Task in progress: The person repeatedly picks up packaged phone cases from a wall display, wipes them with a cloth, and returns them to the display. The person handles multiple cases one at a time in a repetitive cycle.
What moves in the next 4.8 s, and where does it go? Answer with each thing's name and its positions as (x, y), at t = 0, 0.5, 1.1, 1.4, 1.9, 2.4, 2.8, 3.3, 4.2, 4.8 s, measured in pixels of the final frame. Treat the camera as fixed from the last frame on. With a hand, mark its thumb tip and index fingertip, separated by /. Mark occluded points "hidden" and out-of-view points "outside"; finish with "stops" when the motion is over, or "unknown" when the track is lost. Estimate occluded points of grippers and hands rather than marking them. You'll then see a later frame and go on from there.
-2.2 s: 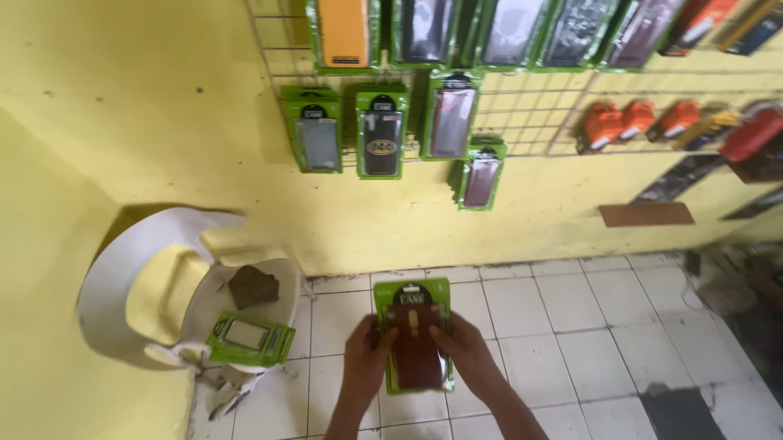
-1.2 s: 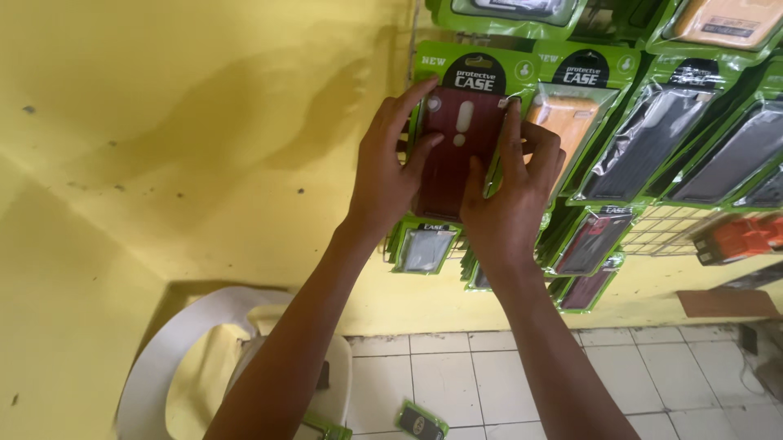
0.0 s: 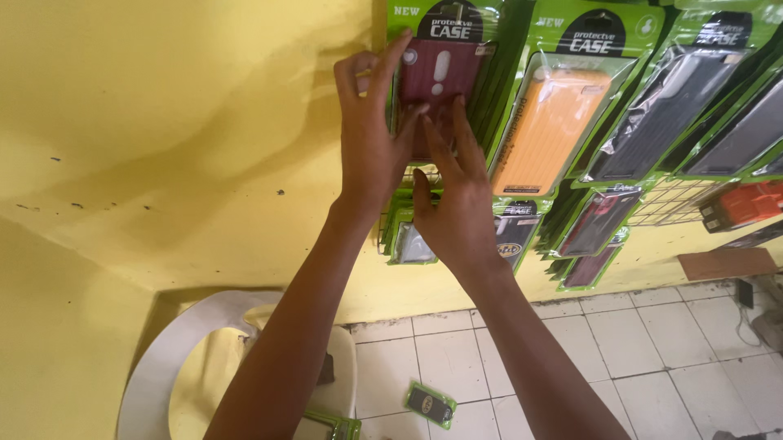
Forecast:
maroon phone case in green package: (438, 76) (329, 112) stops
clear black-rimmed phone case in green package: (318, 428) (318, 428) (318, 428) (308, 432) (308, 439) outside outside outside outside outside
dark brown cloth: (325, 369) (325, 369) (325, 369) (325, 369) (310, 362) (317, 395) (298, 410) outside outside outside
left hand: (421, 106)/(404, 34) (358, 266)/(333, 235) outside outside outside outside/(289, 439) outside outside outside outside
right hand: (423, 177)/(423, 115) (429, 288)/(433, 248) (351, 425)/(343, 406) (332, 401)/(322, 382) (345, 382)/(330, 373) (355, 376)/(352, 372) (336, 404)/(350, 374) outside outside outside

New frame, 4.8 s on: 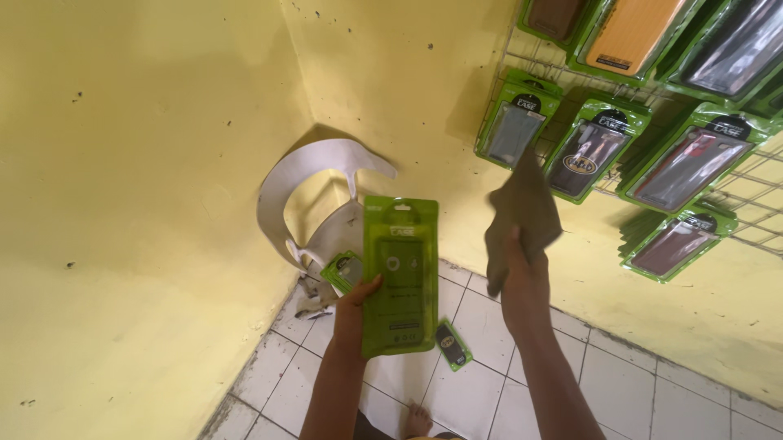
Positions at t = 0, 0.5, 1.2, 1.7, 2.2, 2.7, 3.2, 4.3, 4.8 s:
clear black-rimmed phone case in green package: (400, 277) (375, 233) (412, 258) (352, 286) (356, 275) (428, 270) (552, 179) outside outside
dark brown cloth: (522, 220) (366, 251) (475, 251) (433, 249) (379, 177) (449, 56) stops
left hand: (378, 276)/(400, 263) (348, 255)/(370, 238) (376, 257)/(378, 244) (332, 281)/(336, 279) (346, 268)/(349, 272) (423, 254)/(424, 260) (543, 172)/(543, 165) outside outside
right hand: (508, 231)/(494, 242) (379, 305)/(361, 247) (446, 287)/(454, 273) (442, 283)/(433, 286) (394, 278)/(410, 255) (461, 278)/(459, 270) (567, 196)/(611, 157) (592, 22)/outside outside

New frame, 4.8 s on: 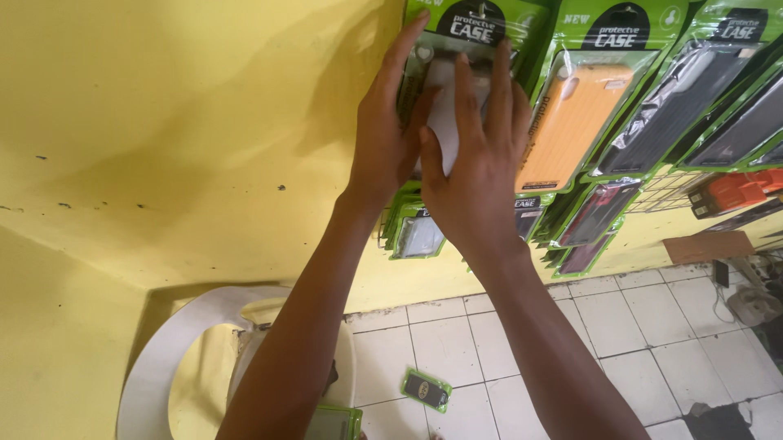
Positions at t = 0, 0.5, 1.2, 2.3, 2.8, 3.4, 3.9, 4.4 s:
clear black-rimmed phone case in green package: (455, 98) (447, 85) (437, 95) (572, 105) stops
gray-blue phone case in green package: (330, 424) (330, 424) (330, 424) (330, 424) (330, 424) (328, 436) (301, 430) (291, 434)
dark brown cloth: (332, 374) (332, 374) (332, 374) (332, 374) (332, 374) (332, 374) (338, 380) (351, 352)
left hand: (427, 93)/(418, 28) (430, 107)/(403, 53) (419, 116)/(397, 71) (408, 178)/(390, 129) (330, 392)/(314, 376) outside outside outside
right hand: (431, 133)/(460, 65) (422, 120)/(454, 59) (410, 124)/(440, 61) (405, 189)/(419, 133) (386, 364)/(384, 332) outside/(358, 423) (348, 404)/(347, 394) (366, 375)/(356, 358)

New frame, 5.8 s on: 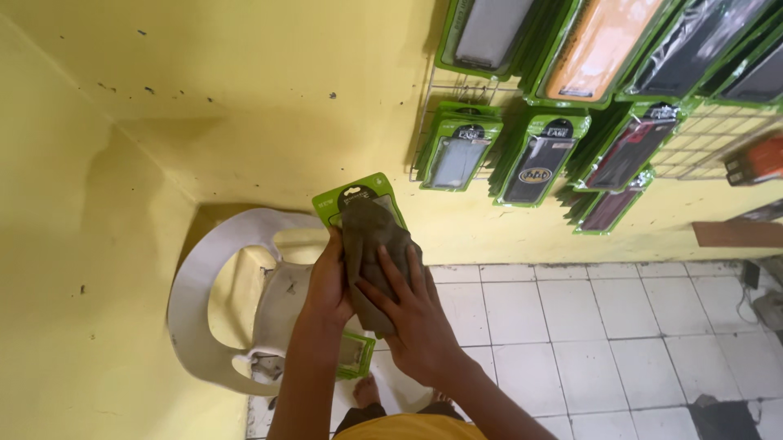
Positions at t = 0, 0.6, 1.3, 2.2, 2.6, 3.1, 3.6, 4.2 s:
gray-blue phone case in green package: (361, 226) (372, 264) (368, 286) (298, 238) (317, 242) (269, 341) (348, 292) (477, 157)
dark brown cloth: (373, 259) (418, 250) (417, 163) (263, 274) (349, 248) (346, 277) (345, 264) (338, 211)
left hand: (331, 227)/(365, 218) (356, 228)/(362, 217) (336, 255)/(368, 247) (252, 218)/(277, 207) (282, 257)/(288, 244) (246, 349)/(251, 342) (326, 285)/(329, 279) (460, 135)/(430, 77)
right hand: (388, 326)/(358, 278) (435, 264)/(418, 268) (429, 205)/(431, 219) (324, 311)/(279, 277) (358, 251)/(366, 244) (350, 316)/(363, 282) (379, 275)/(375, 269) (503, 158)/(542, 98)

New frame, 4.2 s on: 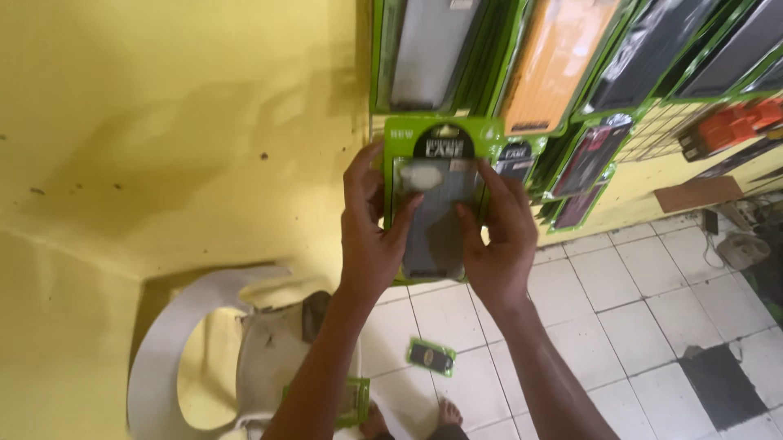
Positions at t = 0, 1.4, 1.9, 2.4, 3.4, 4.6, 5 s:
gray-blue phone case in green package: (437, 202) (435, 33) (504, 17) stops
black phone case in green package: (340, 401) (340, 401) (340, 401) (340, 425) (330, 435) (352, 412) (312, 293)
dark brown cloth: (314, 315) (314, 315) (314, 315) (314, 315) (364, 347) (285, 319) (344, 326)
left hand: (420, 193)/(382, 142) (409, 83)/(396, 12) (307, 358)/(294, 351) outside (322, 432)/(324, 428) (297, 345)/(317, 311) (276, 301)/(319, 268)
right hand: (463, 206)/(490, 151) (430, 98)/(434, 25) (367, 340)/(363, 312) (362, 437)/(357, 400) (372, 351)/(383, 332) (304, 362)/(259, 321) (343, 382)/(307, 334)

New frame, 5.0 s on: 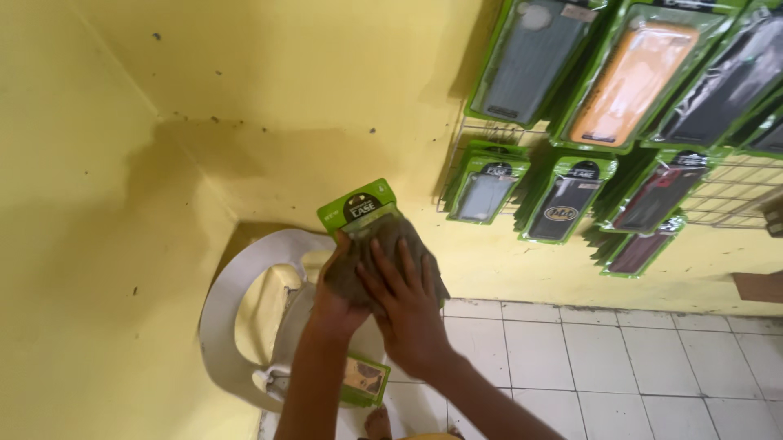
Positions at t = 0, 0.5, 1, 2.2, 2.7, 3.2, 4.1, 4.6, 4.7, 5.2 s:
black phone case in green package: (371, 232) (402, 229) (451, 305) (428, 316) (420, 312) (393, 307) (361, 313) (316, 383) (317, 400) (342, 400)
dark brown cloth: (385, 263) (437, 298) (504, 289) (474, 260) (389, 234) (381, 269) (375, 360) (369, 321) (362, 326) (339, 326)
left hand: (344, 240)/(378, 228) (360, 206)/(392, 204) (430, 263)/(429, 249) (399, 274)/(426, 275) (378, 250)/(412, 241) (366, 256)/(388, 244) (324, 285)/(357, 278) (278, 361)/(301, 352) (282, 373)/(306, 364) (310, 377)/(329, 376)
right hand: (375, 302)/(360, 259) (443, 338)/(426, 302) (525, 274)/(486, 259) (492, 282)/(494, 240) (398, 261)/(393, 225) (387, 298)/(375, 263) (406, 380)/(397, 358) (385, 343)/(381, 323) (375, 347)/(373, 326) (368, 358)/(362, 323)

